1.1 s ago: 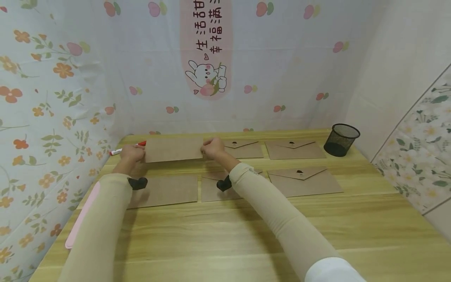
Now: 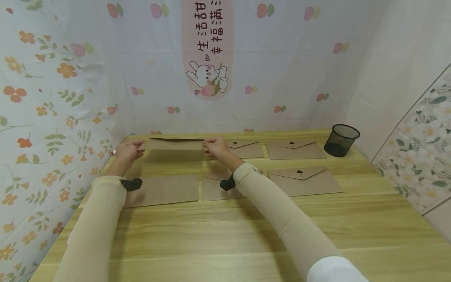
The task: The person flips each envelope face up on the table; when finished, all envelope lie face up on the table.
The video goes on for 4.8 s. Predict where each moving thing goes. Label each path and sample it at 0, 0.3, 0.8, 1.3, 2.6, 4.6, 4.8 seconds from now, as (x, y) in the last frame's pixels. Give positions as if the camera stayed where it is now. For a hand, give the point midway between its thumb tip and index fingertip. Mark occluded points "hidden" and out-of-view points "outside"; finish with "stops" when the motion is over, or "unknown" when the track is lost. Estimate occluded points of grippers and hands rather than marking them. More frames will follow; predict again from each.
left hand: (141, 145) (147, 147) (148, 152) (152, 155) (136, 162) (136, 172) (134, 172)
right hand: (205, 143) (203, 148) (204, 151) (203, 153) (198, 163) (196, 178) (197, 177)

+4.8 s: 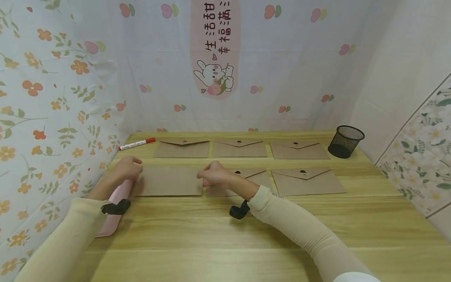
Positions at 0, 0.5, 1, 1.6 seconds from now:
brown kraft envelope: (168, 181) (168, 171) (168, 164) (168, 170)

